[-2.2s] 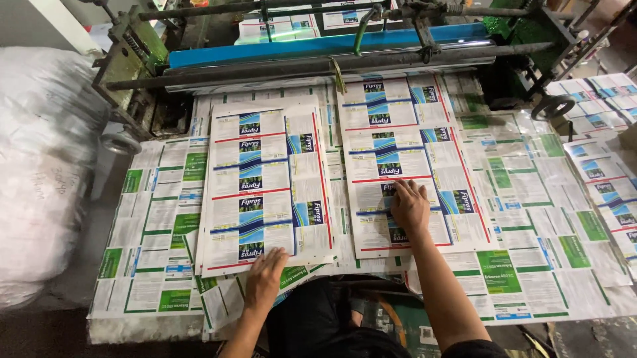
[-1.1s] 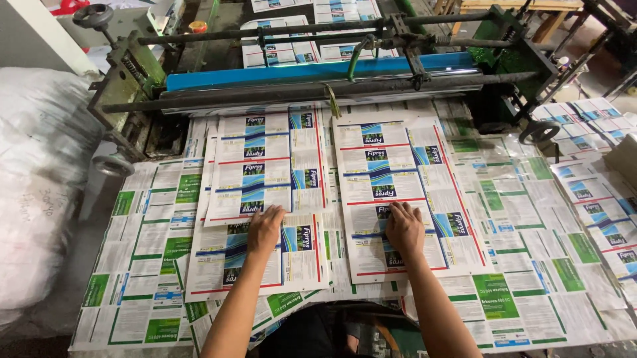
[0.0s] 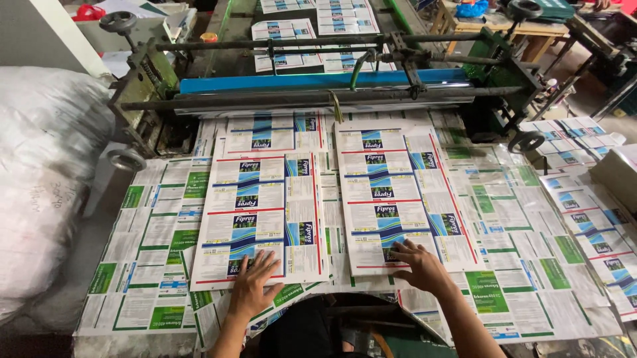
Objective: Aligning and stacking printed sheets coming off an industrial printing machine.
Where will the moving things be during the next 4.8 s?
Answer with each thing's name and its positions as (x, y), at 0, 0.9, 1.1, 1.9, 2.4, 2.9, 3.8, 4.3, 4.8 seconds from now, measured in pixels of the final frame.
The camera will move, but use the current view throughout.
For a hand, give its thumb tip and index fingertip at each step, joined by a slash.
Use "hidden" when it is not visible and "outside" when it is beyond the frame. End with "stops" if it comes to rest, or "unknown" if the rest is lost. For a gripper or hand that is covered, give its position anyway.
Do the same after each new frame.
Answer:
printed Fipros sheet: (406, 197) (406, 183) (401, 163) (365, 47) stops
printed Fipros sheet: (261, 217) (261, 217) (261, 217) (288, 186) (292, 176) (278, 175) (302, 43) stops
printed Fipros sheet: hidden hidden (432, 201) (432, 201) (432, 201) (432, 201) (432, 201) (409, 188) (429, 181)
left hand: (284, 283)/(278, 260) (282, 276)/(280, 258) (281, 274)/(280, 257) (279, 272)/(279, 258) (272, 245)/(276, 232) (286, 250)/(293, 236) (291, 237)/(294, 228) (292, 279)/(288, 257) (290, 272)/(289, 256)
right hand: (396, 276)/(388, 253) (406, 258)/(391, 245) (398, 238)/(385, 226) (394, 222)/(385, 204) (391, 230)/(388, 218) (390, 228)/(389, 218) (393, 250)/(391, 237) (397, 270)/(394, 250) (419, 246)/(405, 237)

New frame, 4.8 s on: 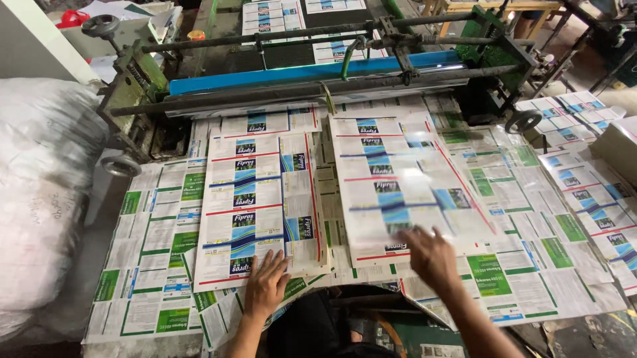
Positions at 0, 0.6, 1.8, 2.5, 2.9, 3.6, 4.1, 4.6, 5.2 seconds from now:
printed Fipros sheet: (410, 181) (403, 138) (353, 25) stops
printed Fipros sheet: (259, 206) (259, 206) (261, 197) (267, 161) (270, 138) (281, 39) stops
printed Fipros sheet: hidden (418, 216) (418, 216) (418, 216) (418, 216) (398, 180) (412, 186) (401, 160) (395, 137)
left hand: (289, 272)/(287, 256) (288, 271)/(285, 256) (274, 247)/(276, 238) (287, 229)/(295, 218) (286, 206)/(293, 196) (284, 277)/(278, 256) (280, 273)/(278, 257) stops
right hand: (417, 238)/(402, 230) (394, 224)/(382, 213) (395, 221)/(392, 209) (395, 219)/(393, 207) (395, 218)/(394, 207) (399, 261)/(396, 235) (415, 241)/(398, 236) (401, 237)/(387, 224) (389, 202)/(377, 189)

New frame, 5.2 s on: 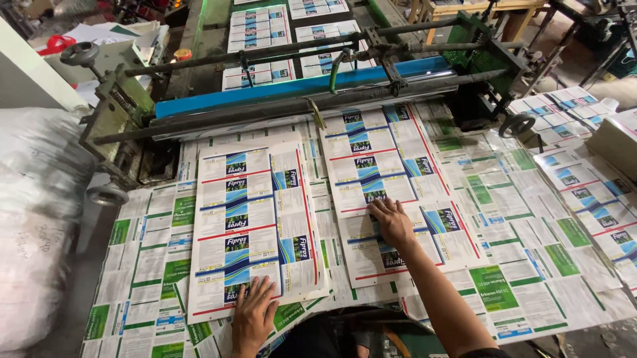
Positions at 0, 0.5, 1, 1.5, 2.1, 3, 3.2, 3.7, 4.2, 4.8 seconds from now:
printed Fipros sheet: (383, 157) (329, 63) stops
printed Fipros sheet: (255, 227) (252, 230) (254, 237) (254, 197) (259, 74) stops
printed Fipros sheet: (413, 244) (413, 244) (413, 244) (413, 244) (413, 244) (391, 214) (388, 208) (380, 172) (327, 60) (327, 60)
printed Fipros sheet: hidden hidden hidden (237, 275) (237, 275) (237, 275) (237, 275) (237, 275) (259, 224) (253, 228)
left hand: (275, 298)/(272, 283) (266, 284)/(266, 283) (276, 299)/(284, 283) (275, 257)/(284, 246) (281, 257)/(282, 246) (280, 294)/(277, 279) (282, 296)/(277, 281) (284, 297)/(277, 280) (279, 293)/(276, 282) (276, 283)/(280, 273)
right hand: (383, 217)/(371, 205) (393, 248)/(381, 228) (387, 246)/(381, 231) (388, 245)/(381, 231) (388, 270)/(386, 246) (414, 259)/(396, 252) (406, 270)/(388, 259) (387, 237)/(376, 225) (385, 221)/(374, 202) (384, 218)/(379, 202)

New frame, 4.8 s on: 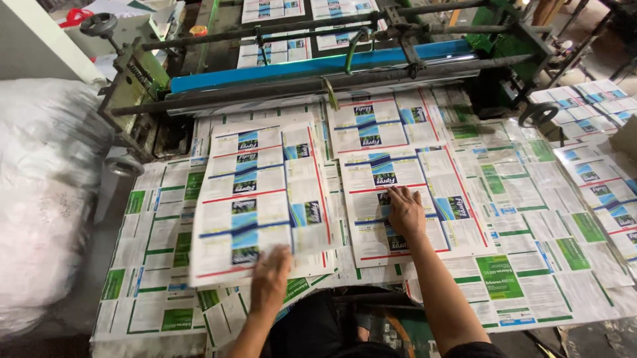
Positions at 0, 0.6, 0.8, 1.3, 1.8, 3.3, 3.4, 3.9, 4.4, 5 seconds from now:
printed Fipros sheet: (261, 199) (266, 154) (265, 142) (267, 43) stops
printed Fipros sheet: (413, 204) (413, 204) (413, 204) (413, 204) (389, 182) (344, 22) stops
printed Fipros sheet: hidden (250, 224) (250, 224) (250, 224) (250, 224) (263, 212) (261, 212) (263, 206) (263, 168) (264, 147)
left hand: (281, 259)/(286, 250) (285, 227)/(294, 217) (284, 212)/(294, 203) (290, 229)/(286, 214) (289, 275)/(282, 253) (284, 270)/(282, 264) (279, 262)/(278, 260) (279, 265)/(287, 252) (278, 233)/(289, 223) (281, 211)/(289, 202)
right hand: (393, 203)/(389, 187) (393, 198)/(390, 186) (393, 198)/(389, 186) (394, 244)/(389, 224) (408, 238)/(403, 234) (385, 217)/(386, 201) (383, 220)/(386, 203) (382, 219)/(387, 203) (383, 218)/(388, 203) (386, 224)/(389, 209)

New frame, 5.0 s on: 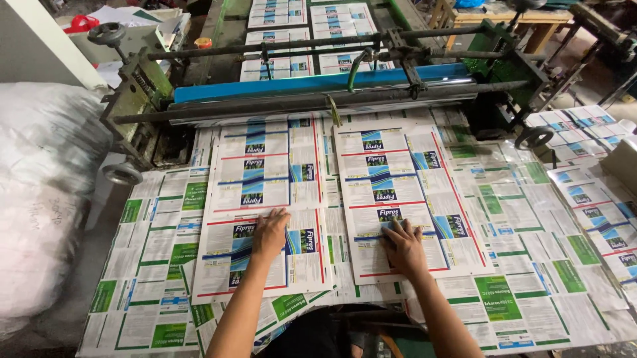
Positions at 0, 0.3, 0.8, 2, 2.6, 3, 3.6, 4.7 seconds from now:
printed Fipros sheet: (267, 162) (286, 65) stops
printed Fipros sheet: (408, 201) (408, 201) (401, 193) (398, 155) (362, 55) stops
printed Fipros sheet: (261, 254) (261, 254) (261, 254) (261, 254) (274, 230) (271, 263) (273, 190) (287, 64)
left hand: (280, 225)/(288, 216) (289, 271)/(286, 251) (286, 285)/(284, 266) (286, 281)/(284, 266) (279, 280)/(274, 276) (287, 276)/(296, 262) (289, 247)/(300, 235) (291, 291)/(286, 266)
right hand: (385, 241)/(388, 226) (395, 284)/(390, 249) (410, 246)/(410, 250) (391, 217)/(379, 203) (392, 237)/(389, 220) (391, 233)/(389, 219) (392, 230)/(390, 218) (401, 278)/(395, 250)

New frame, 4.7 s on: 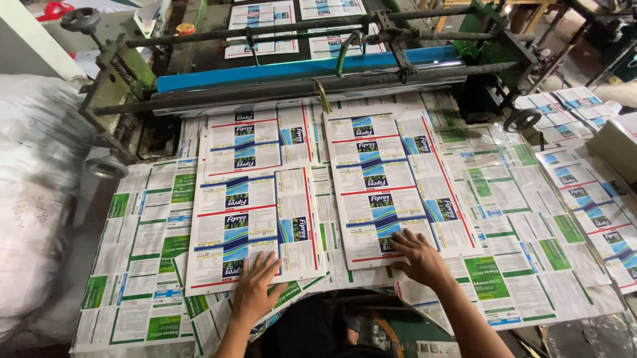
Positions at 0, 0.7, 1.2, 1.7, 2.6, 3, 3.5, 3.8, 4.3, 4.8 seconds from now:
printed Fipros sheet: (400, 187) (400, 187) (393, 158) (396, 146) (382, 114) stops
printed Fipros sheet: (254, 229) (254, 229) (254, 229) (254, 229) (251, 204) (263, 199) (261, 166) (264, 156) (260, 133) (260, 133)
printed Fipros sheet: hidden hidden (421, 223) (421, 223) (421, 223) (421, 223) (421, 223) (421, 223) (421, 223) (391, 179)
left hand: (286, 282)/(280, 257) (278, 273)/(278, 258) (278, 275)/(276, 259) (279, 276)/(277, 261) (268, 253)/(272, 242) (282, 263)/(288, 251) (277, 225)/(288, 216) (278, 215)/(287, 207) (285, 276)/(278, 250) (276, 270)/(275, 253)
right hand: (396, 266)/(389, 238) (401, 256)/(385, 243) (392, 231)/(379, 219) (382, 213)/(374, 202) (382, 219)/(381, 205) (382, 221)/(382, 207) (382, 220)/(382, 205) (385, 224)/(385, 210) (392, 263)/(390, 236) (408, 238)/(393, 230)

